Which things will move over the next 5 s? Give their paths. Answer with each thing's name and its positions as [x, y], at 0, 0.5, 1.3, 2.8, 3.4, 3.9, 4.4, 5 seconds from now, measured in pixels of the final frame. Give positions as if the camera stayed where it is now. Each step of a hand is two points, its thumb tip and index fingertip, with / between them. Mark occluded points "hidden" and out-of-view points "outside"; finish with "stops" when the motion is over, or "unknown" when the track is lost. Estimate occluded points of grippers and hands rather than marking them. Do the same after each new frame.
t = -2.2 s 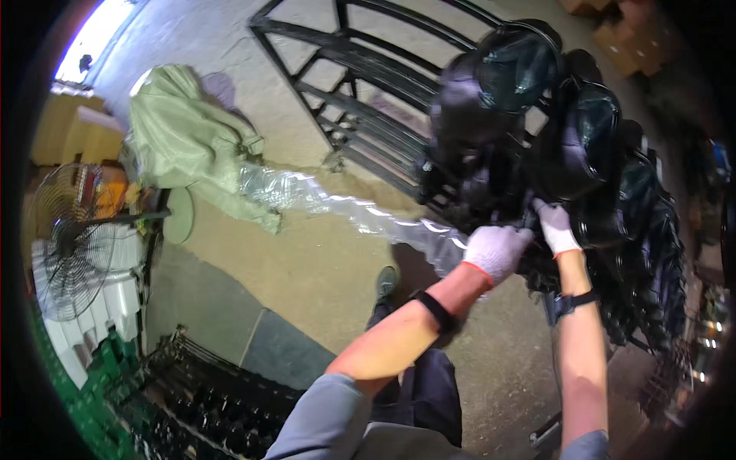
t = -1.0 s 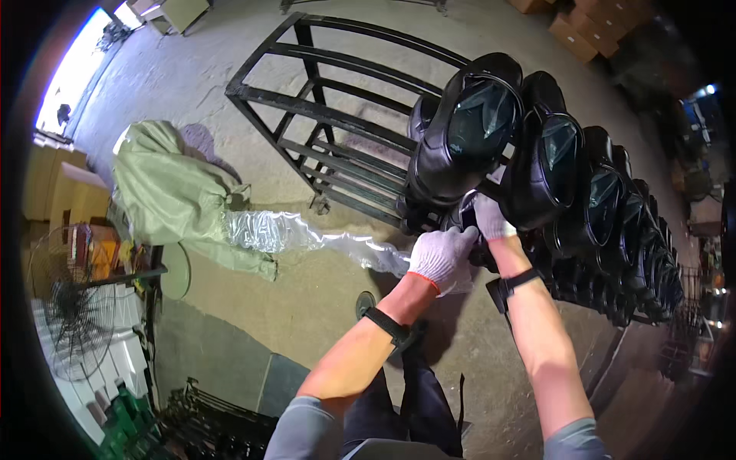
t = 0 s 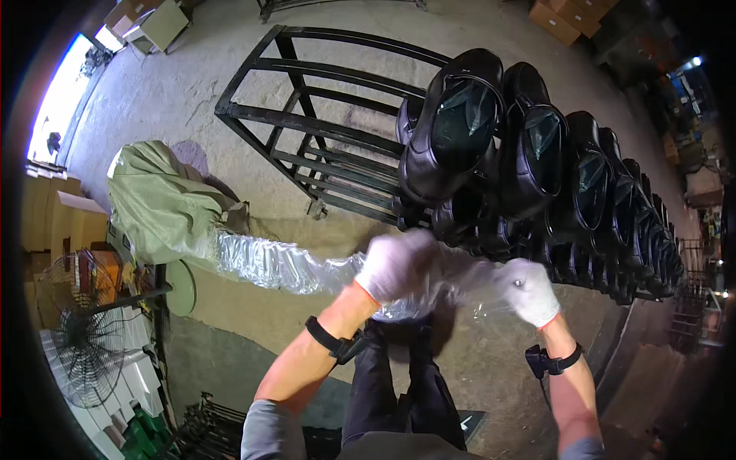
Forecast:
long strip of clear plastic air cushions: [328, 274] [308, 239] [307, 270] [350, 267] [354, 262] [345, 258] [366, 279] [381, 261]
clear plastic air cushion: [474, 282] [430, 182] hidden hidden hidden hidden hidden hidden
clear plastic air cushion: hidden hidden hidden hidden [496, 235] [458, 185] hidden hidden
clear plastic air cushion: hidden hidden hidden hidden hidden hidden [460, 268] [484, 207]
left hand: [426, 255]/[423, 246] [427, 228]/[424, 220] [420, 294]/[413, 262] [421, 246]/[415, 216] [448, 239]/[449, 224] [449, 229]/[449, 219] [438, 270]/[441, 253] [479, 244]/[476, 235]
right hand: [507, 287]/[500, 279] [452, 189]/[457, 180] [441, 284]/[435, 268] [420, 256]/[420, 231] [513, 248]/[513, 232] [456, 189]/[463, 173] [473, 269]/[479, 260] [485, 214]/[485, 208]

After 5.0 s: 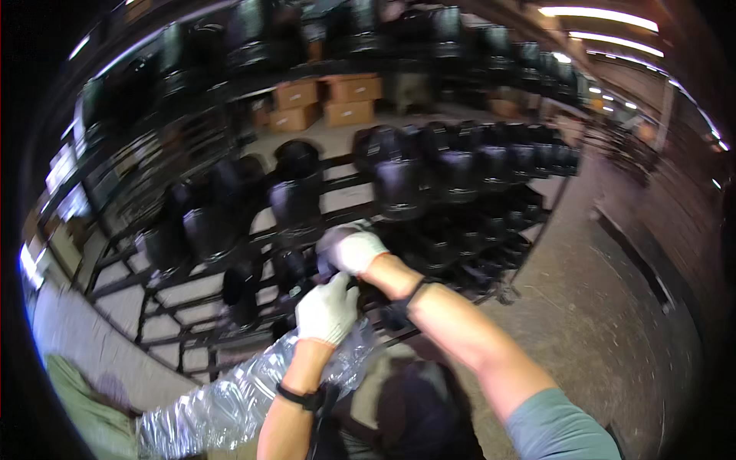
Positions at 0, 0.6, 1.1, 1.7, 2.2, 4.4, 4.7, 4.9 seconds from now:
long strip of clear plastic air cushions: [247, 393] [250, 392] [266, 418] [281, 395] [276, 420] [412, 391] [401, 367] [390, 372]
clear plastic air cushion: hidden hidden hidden hidden hidden [525, 299] [530, 293] [496, 309]
left hand: [356, 287]/[346, 282] [329, 294]/[310, 273] [398, 330]/[387, 333] [398, 273]/[389, 261] [391, 273]/[372, 258] [512, 336]/[488, 288] [516, 319]/[500, 282] [488, 320]/[471, 298]
right hand: [335, 252]/[334, 249] [329, 308]/[313, 265] [467, 315]/[456, 306] [370, 230]/[367, 228] [397, 259]/[370, 224] [534, 296]/[525, 285] [528, 267]/[522, 254] [507, 293]/[499, 281]

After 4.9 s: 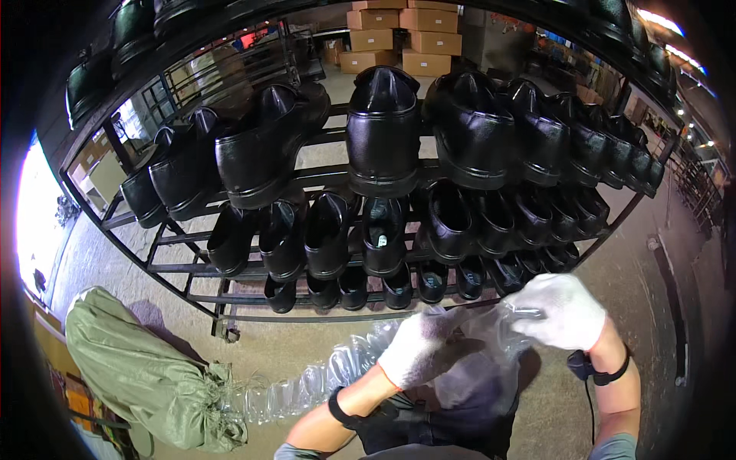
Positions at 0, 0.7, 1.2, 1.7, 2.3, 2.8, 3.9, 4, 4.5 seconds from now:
long strip of clear plastic air cushions: [343, 366] [327, 377] [334, 375] [361, 373] [362, 364] [377, 361] [405, 346] [402, 345] [422, 357]
clear plastic air cushion: [495, 339] [449, 200] hidden hidden hidden hidden hidden hidden hidden
left hand: [480, 349]/[473, 312] [461, 244]/[451, 228] [458, 242]/[447, 229] [485, 295]/[477, 291] [497, 236]/[486, 231] [511, 251]/[482, 211] [532, 235]/[522, 227] [530, 237]/[520, 229] [541, 258]/[523, 219]
right hand: [516, 326]/[512, 306] [477, 181]/[466, 177] [434, 191]/[432, 164] [535, 281]/[528, 270] [476, 185]/[468, 177] [509, 253]/[504, 206] [517, 184]/[510, 182] [518, 196]/[509, 187] [540, 263]/[543, 214]

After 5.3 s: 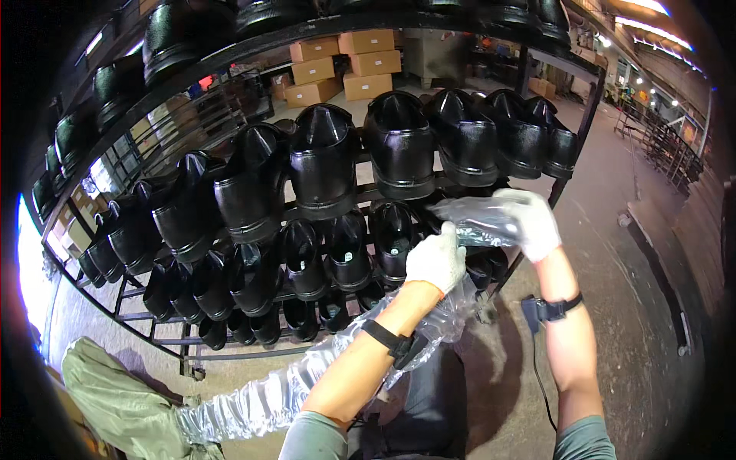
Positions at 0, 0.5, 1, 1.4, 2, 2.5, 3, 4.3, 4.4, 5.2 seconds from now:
long strip of clear plastic air cushions: [308, 375] [323, 373] [406, 375] [476, 364] [475, 329] [479, 327] [491, 339] [360, 382] [362, 380] [349, 394]
clear plastic air cushion: hidden hidden [496, 300] [544, 298] [486, 209] hidden hidden hidden hidden hidden
left hand: [465, 248]/[450, 236] [462, 251]/[451, 242] [467, 306]/[455, 303] [519, 276]/[512, 283] [502, 246]/[489, 243] [497, 246]/[484, 239] [508, 302]/[498, 295] [519, 240]/[512, 232] [516, 240]/[509, 231] [478, 338]/[472, 336]
right hand: [505, 210]/[496, 203] [444, 205]/[450, 183] [511, 287]/[506, 267] [556, 280]/[551, 274] [502, 202]/[496, 199] [480, 185]/[480, 180] [543, 273]/[542, 255] [513, 209]/[504, 189] [513, 212]/[503, 183] [515, 341]/[516, 334]

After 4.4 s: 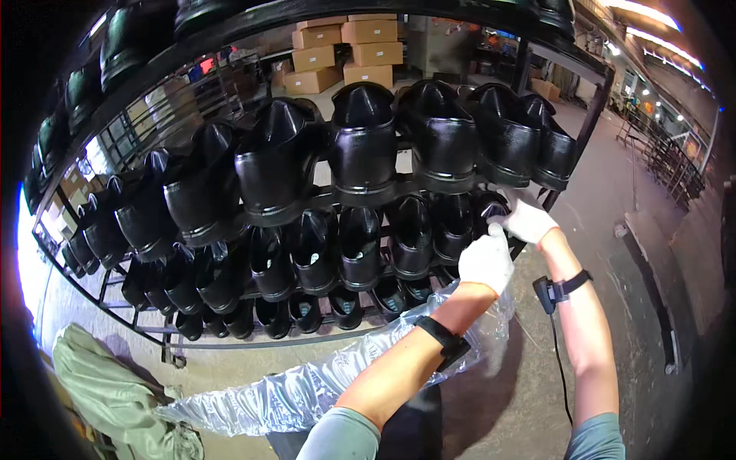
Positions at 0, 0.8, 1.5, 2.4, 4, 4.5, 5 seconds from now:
long strip of clear plastic air cushions: [328, 383] [314, 396] [340, 389] [337, 378] [326, 391] stops
clear plastic air cushion: hidden [471, 355] [521, 297] hidden hidden hidden hidden
left hand: [499, 247]/[492, 237] [452, 348]/[446, 346] [488, 288]/[483, 278] [475, 291]/[466, 280] [455, 297]/[449, 298] stops
right hand: [498, 216]/[490, 184] [491, 355]/[492, 347] [539, 299]/[537, 289] [476, 308]/[475, 274] [471, 254]/[471, 253] [465, 264]/[466, 258] [454, 257]/[456, 249]

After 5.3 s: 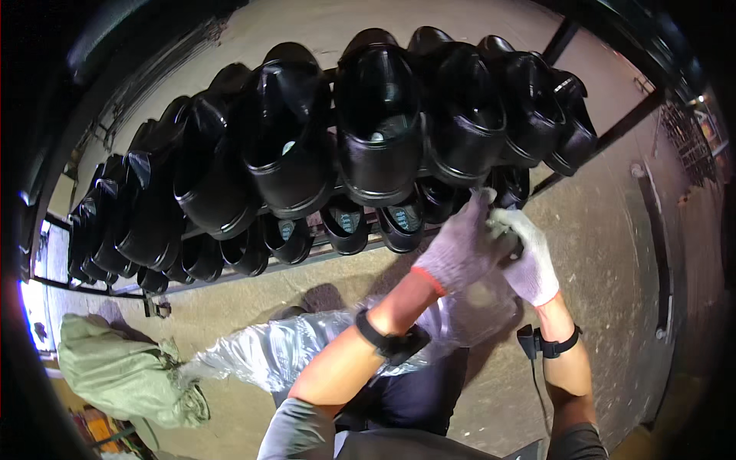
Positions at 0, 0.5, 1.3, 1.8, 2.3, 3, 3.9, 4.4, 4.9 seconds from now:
long strip of clear plastic air cushions: [316, 343] [291, 358] [404, 299] [381, 345] [258, 350] [364, 297] [232, 353] [321, 312] [235, 371]
left hand: [506, 245]/[490, 198] [448, 251]/[442, 224] [424, 212]/[410, 205] [392, 314]/[392, 304] [387, 239]/[376, 213] [379, 234]/[364, 217] [362, 247]/[354, 232] [332, 241]/[322, 236] [328, 311]/[321, 291]
right hand: [499, 249]/[494, 216] [556, 218]/[541, 200] [434, 160]/[430, 145] [441, 280]/[435, 256] [430, 193]/[418, 194] [382, 208]/[382, 187] [397, 209]/[397, 203] [331, 207]/[337, 203] [348, 272]/[337, 251]

